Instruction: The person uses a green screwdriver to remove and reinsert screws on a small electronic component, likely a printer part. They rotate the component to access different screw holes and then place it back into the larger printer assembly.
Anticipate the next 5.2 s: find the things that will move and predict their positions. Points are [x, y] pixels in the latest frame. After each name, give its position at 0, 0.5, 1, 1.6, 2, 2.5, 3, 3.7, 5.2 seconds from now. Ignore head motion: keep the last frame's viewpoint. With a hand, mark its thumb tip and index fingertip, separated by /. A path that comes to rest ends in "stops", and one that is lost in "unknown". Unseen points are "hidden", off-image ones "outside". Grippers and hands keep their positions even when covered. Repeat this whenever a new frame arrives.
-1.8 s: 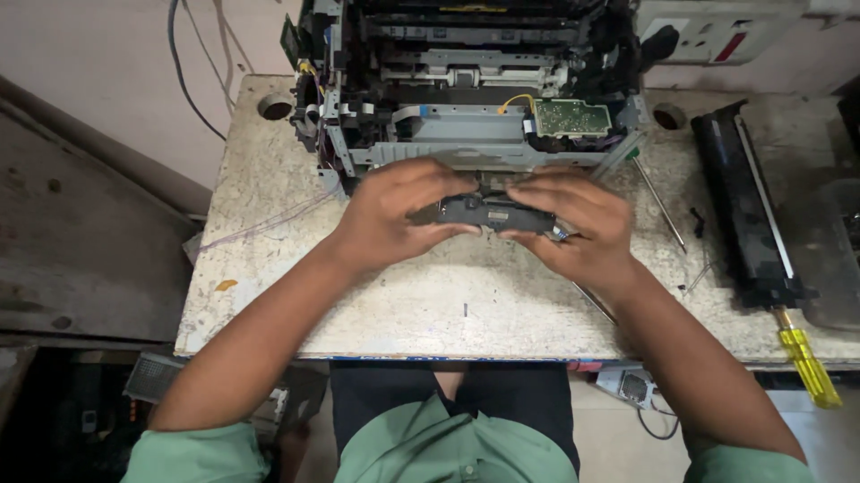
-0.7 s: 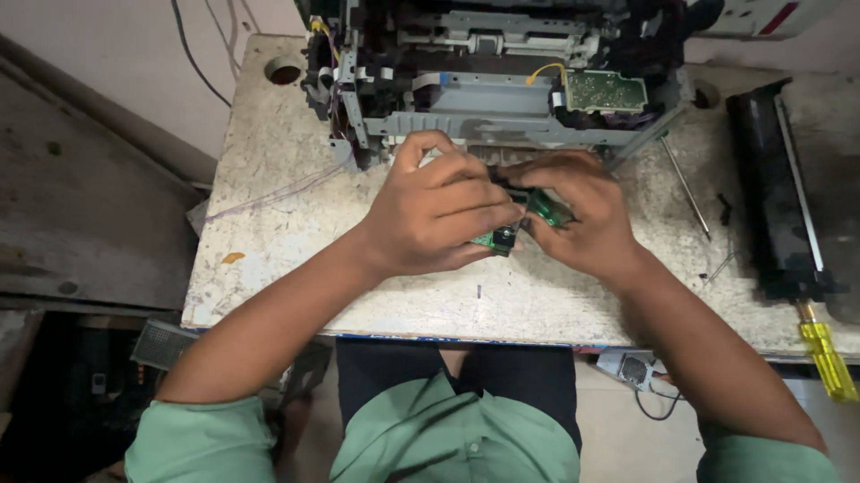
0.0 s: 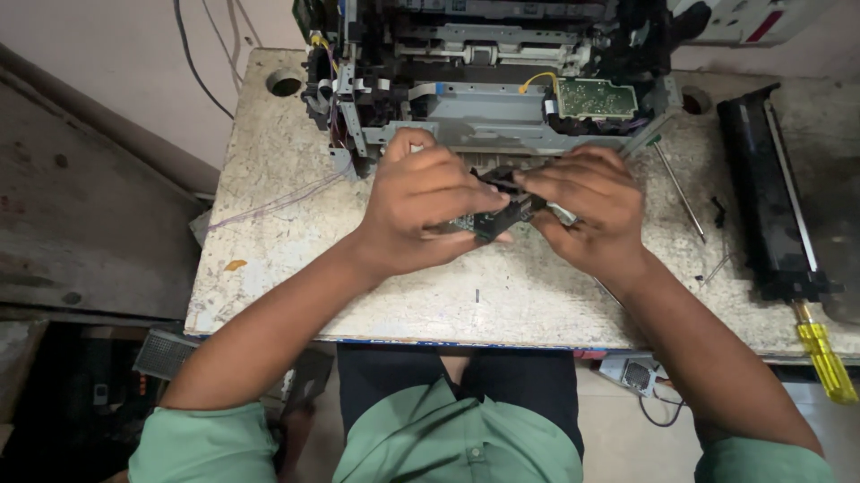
black printer module with circuit board: [494, 208] [499, 207] [519, 209] [525, 223] [516, 196] [527, 194] [515, 199] [515, 203] [516, 195]
left hand: [501, 233]/[499, 208] [498, 243]/[508, 202] [478, 228]/[498, 201] [485, 226]/[497, 226] [503, 219]/[483, 236] [472, 177]/[476, 153] [505, 225]/[503, 181] [497, 219]/[498, 189] [464, 227]/[453, 201]
right hand: [534, 206]/[524, 185] [542, 206]/[535, 185] [531, 209]/[544, 179] [527, 215]/[535, 190] [573, 160]/[545, 148] [555, 202]/[543, 158] [518, 224]/[527, 183] [526, 236]/[536, 175] [546, 203]/[540, 167]

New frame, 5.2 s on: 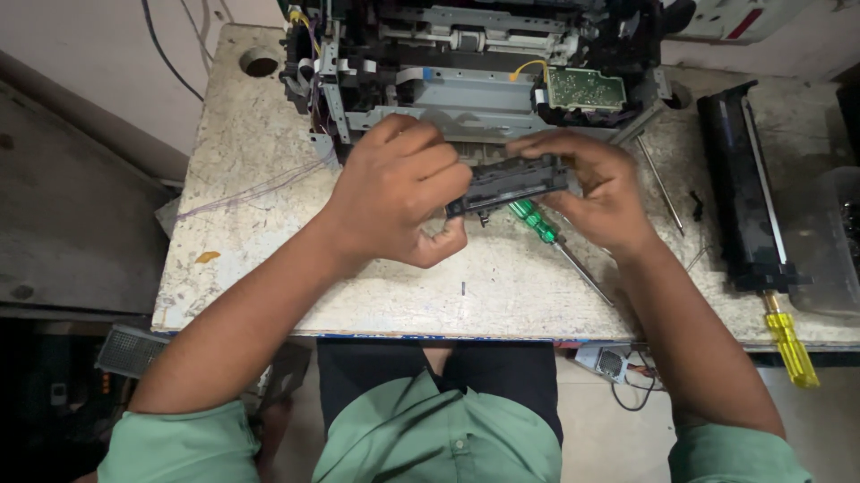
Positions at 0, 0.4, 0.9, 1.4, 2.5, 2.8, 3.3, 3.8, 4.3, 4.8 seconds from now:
black printer module with circuit board: [505, 185] [495, 176] [497, 172] [504, 179] [549, 204] [575, 196] [542, 219] [549, 199] [530, 243] [583, 198]
green-handled screwdriver: [556, 244] [556, 244] [556, 244] [556, 244] [556, 244] [560, 253] [559, 268] [559, 249] [613, 276] [648, 249]
white and blue pen: [576, 209] [576, 209] [576, 209] [576, 209] [576, 209] [649, 251] [645, 262] stops
left hand: [453, 217]/[442, 190] [449, 201]/[448, 160] [454, 184]/[455, 152] [473, 178]/[474, 145] [449, 164]/[448, 100] [450, 170]/[447, 103] [441, 159]/[446, 102] [423, 155]/[445, 102] stops
right hand: [534, 194]/[530, 157] [521, 195]/[518, 159] [486, 226]/[531, 100] [509, 199]/[519, 134] [562, 237]/[542, 188] [585, 230]/[567, 198] [552, 248]/[534, 216] [560, 233]/[549, 189] [548, 270]/[528, 244] [596, 228]/[592, 194]

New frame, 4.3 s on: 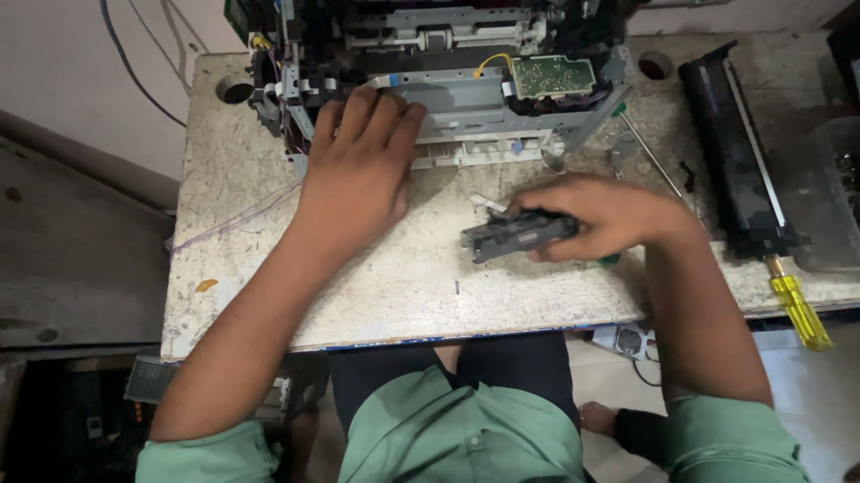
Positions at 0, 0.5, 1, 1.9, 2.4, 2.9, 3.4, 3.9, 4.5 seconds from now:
black printer module with circuit board: [521, 235] [571, 183] [571, 173] [554, 185] [551, 187] [537, 190] [598, 116] [735, 25] [718, 27]
green-handled screwdriver: [607, 258] [643, 226] hidden hidden hidden hidden [609, 185] stops
left hand: [399, 165]/[414, 106] [401, 160]/[414, 108] [452, 242]/[435, 226] [458, 317]/[440, 289] [464, 348]/[486, 313] [497, 346]/[507, 335] [356, 98]/[324, 50] [283, 74]/[277, 67] [355, 106]/[325, 58]
right hand: [542, 260]/[520, 236] [586, 211]/[581, 177] [591, 210]/[576, 151] [566, 218]/[564, 179] [570, 218]/[557, 174] [553, 219]/[546, 169] [571, 163]/[620, 77] [705, 57]/[677, 47] [684, 68]/[700, 18]

